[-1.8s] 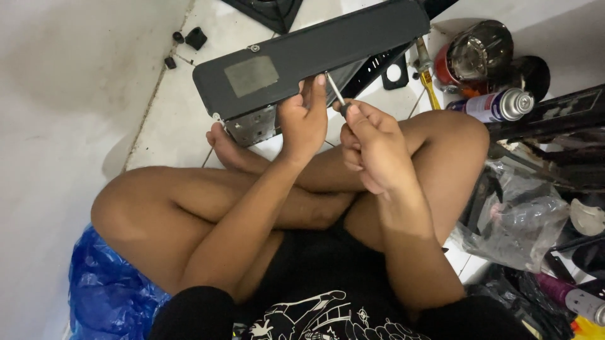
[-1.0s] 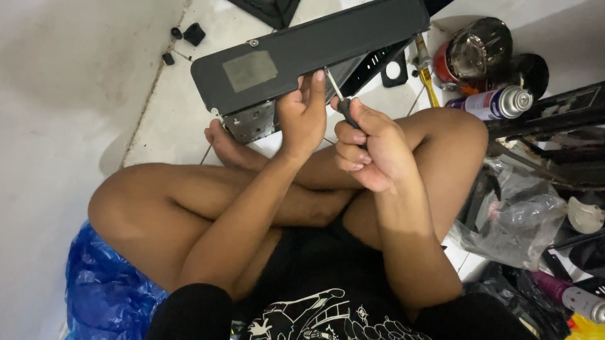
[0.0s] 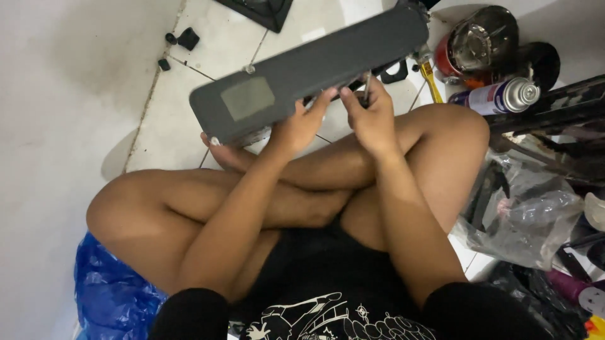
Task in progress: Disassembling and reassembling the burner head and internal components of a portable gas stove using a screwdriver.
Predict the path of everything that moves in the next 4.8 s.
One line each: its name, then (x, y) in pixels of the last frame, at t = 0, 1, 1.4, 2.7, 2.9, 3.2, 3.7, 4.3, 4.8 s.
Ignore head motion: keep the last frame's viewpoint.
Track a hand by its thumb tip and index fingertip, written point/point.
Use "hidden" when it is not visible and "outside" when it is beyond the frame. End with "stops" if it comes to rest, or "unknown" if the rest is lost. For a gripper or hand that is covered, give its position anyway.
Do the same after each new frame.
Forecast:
black portable gas stove frame: (310, 74) (310, 79) (311, 76) (302, 80) (304, 85) (306, 88) (330, 119) (332, 115) (356, 106)
black-handled screwdriver: (364, 97) (364, 101) (336, 113) (429, 75) (428, 76) (428, 80) (442, 92) (423, 91) (498, 134)
left hand: (330, 93)/(326, 85) (330, 98)/(309, 77) (325, 98)/(317, 78) (317, 100)/(309, 100) (310, 135)/(298, 111) (225, 164)/(221, 153) (254, 126)/(245, 124) (235, 125)/(254, 114) (262, 137)/(265, 127)
right hand: (345, 90)/(347, 86) (354, 94)/(364, 69) (332, 112)/(346, 89) (415, 60)/(428, 66) (414, 61)/(426, 69) (408, 65)/(422, 75) (442, 71)/(431, 76) (404, 91)/(410, 92) (465, 150)/(491, 141)

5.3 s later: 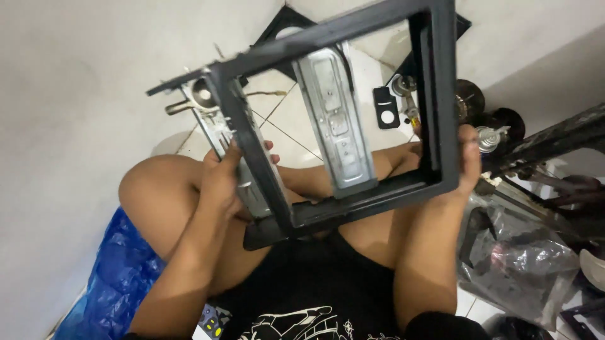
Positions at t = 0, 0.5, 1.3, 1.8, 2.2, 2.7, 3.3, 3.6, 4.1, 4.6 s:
black portable gas stove frame: (326, 123) (368, 72) (388, 36) (385, 9) (312, 37) (302, 76) (292, 76) (290, 76) (289, 74) (285, 73)
black-handled screwdriver: (462, 167) (502, 185) (483, 51) (481, 12) (380, 58) (363, 82) (346, 80) (345, 82) (342, 79) (337, 68)
left hand: (238, 136)/(254, 139) (267, 105)/(274, 97) (321, 59)/(324, 67) outside/(257, 13) (268, 87)/(243, 78) (271, 104)/(249, 111) (262, 103)/(249, 110) (260, 107)/(250, 111) (260, 104)/(248, 112) (253, 105)/(253, 113)
right hand: (478, 143)/(465, 152) (494, 158)/(509, 134) (455, 47)/(441, 31) (447, 11)/outside (352, 65)/(372, 38) (341, 88)/(355, 66) (325, 84)/(341, 67) (325, 81)/(332, 78) (322, 83)/(337, 61) (324, 74)/(327, 52)

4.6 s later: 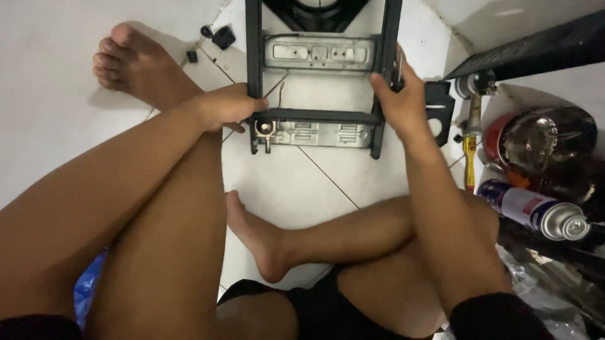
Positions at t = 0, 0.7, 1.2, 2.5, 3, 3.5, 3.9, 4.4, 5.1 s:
black-handled screwdriver: (398, 76) (426, 61) (397, 75) (373, 82) (372, 81) (372, 83) (373, 84) (374, 82) (416, 65)
left hand: (264, 103)/(264, 109) (255, 100)/(236, 59) (270, 79)/(269, 78) (291, 126)/(266, 88) (269, 140)/(266, 85) (271, 138)/(265, 89) (269, 77)/(276, 63) (267, 64)/(272, 54) (260, 62)/(271, 52)
right hand: (375, 80)/(391, 45) (405, 63)/(413, 39) (383, 83)/(385, 59) (370, 96)/(382, 43) (370, 97)/(381, 43) (368, 98)/(381, 44) (370, 99)/(382, 45) (369, 97)/(381, 43) (411, 81)/(411, 54)

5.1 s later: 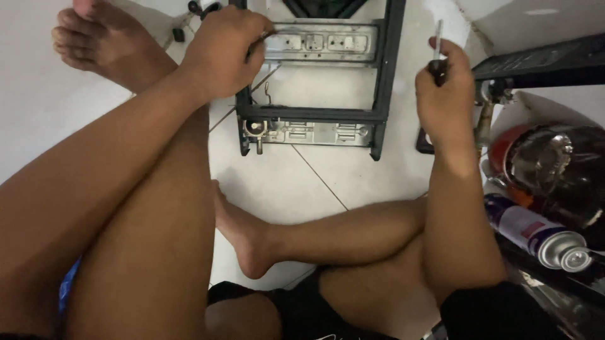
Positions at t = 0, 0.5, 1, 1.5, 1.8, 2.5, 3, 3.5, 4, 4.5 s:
black portable gas stove frame: (317, 53) (317, 53) (317, 53) (317, 53) (317, 53) (317, 53) (317, 53) (317, 53) (317, 53) (316, 34)
black-handled screwdriver: (438, 62) (403, 104) (399, 132) (399, 132) (399, 132) (399, 132) (399, 132) hidden hidden hidden
metal burner head with tube: (492, 97) (492, 97) (492, 97) (501, 94) (485, 143) (362, 44) (376, 52) (404, 48) (403, 50) (393, 45)
left hand: (255, 46)/(267, 34) (263, 66)/(273, 52) (263, 75)/(277, 45) (266, 79)/(269, 41) (267, 61)/(251, 33) (302, 83)/(308, 65) (307, 105)/(317, 69) (320, 105)/(333, 71) (270, 70)/(251, 48) (270, 77)/(261, 53)
right hand: (427, 75)/(431, 42) (398, 114)/(407, 93) (486, 116)/(515, 93) (497, 120)/(525, 94) (485, 176)/(506, 136) (346, 77)/(344, 47) (357, 75)/(362, 52) (397, 74)/(392, 60) (432, 48)/(392, 45) (422, 46)/(392, 38)

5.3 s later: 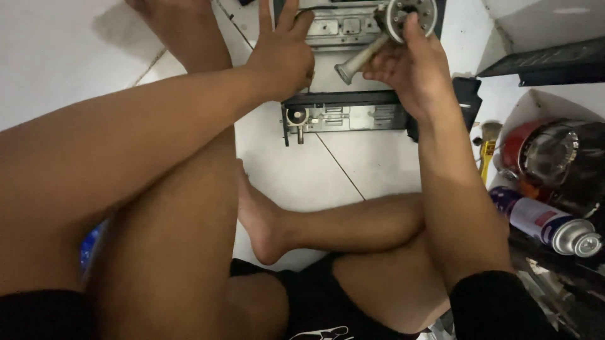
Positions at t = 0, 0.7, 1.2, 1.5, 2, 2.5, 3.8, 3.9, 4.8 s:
black portable gas stove frame: (352, 42) (351, 52) (353, 61) (352, 63) (353, 64) (348, 60) (351, 68) stops
metal burner head with tube: (399, 26) (377, 28) (365, 33) (365, 35) (363, 33) (357, 36) (360, 43) (360, 42) (369, 48)
left hand: (305, 78)/(304, 65) (304, 80)/(310, 79) (305, 80)/(314, 72) (293, 74)/(318, 70) (303, 70)/(331, 58) (297, 59)/(315, 52) (291, 59)/(314, 56) (289, 61)/(316, 54) (302, 61)/(302, 44)
right hand: (417, 19)/(385, 31) (399, 21)/(381, 23) (373, 31)/(381, 5) (374, 33)/(384, 6) (369, 30)/(381, 5) (378, 36)/(375, 9) (386, 41)/(370, 32) (386, 41)/(371, 32) (385, 45)/(387, 21)

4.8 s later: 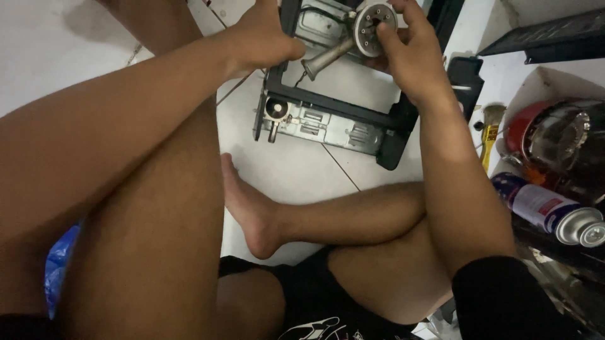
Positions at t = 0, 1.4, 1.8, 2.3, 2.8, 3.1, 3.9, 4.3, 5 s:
black portable gas stove frame: (352, 55) (438, 51) (428, 57) (434, 60) (425, 66) (413, 66) (427, 67) (402, 66) (370, 83)
metal burner head with tube: (366, 34) (453, 82) (447, 88) (453, 93) (454, 92) (448, 90) (451, 92) (441, 75) (416, 63)
left hand: (295, 53)/(294, 35) (389, 110)/outside (385, 112)/outside (382, 121)/outside (379, 126)/outside (390, 118)/(399, 3) (389, 121)/(414, 21) (389, 101)/(402, 16) (355, 64)/(358, 24)
right hand: (383, 29)/(384, 2) (417, 96)/(475, 51) (413, 100)/(459, 57) (416, 101)/(468, 60) (419, 102)/(464, 58) (414, 99)/(465, 55) (414, 91)/(474, 43) (396, 91)/(473, 29) (388, 85)/(464, 25)

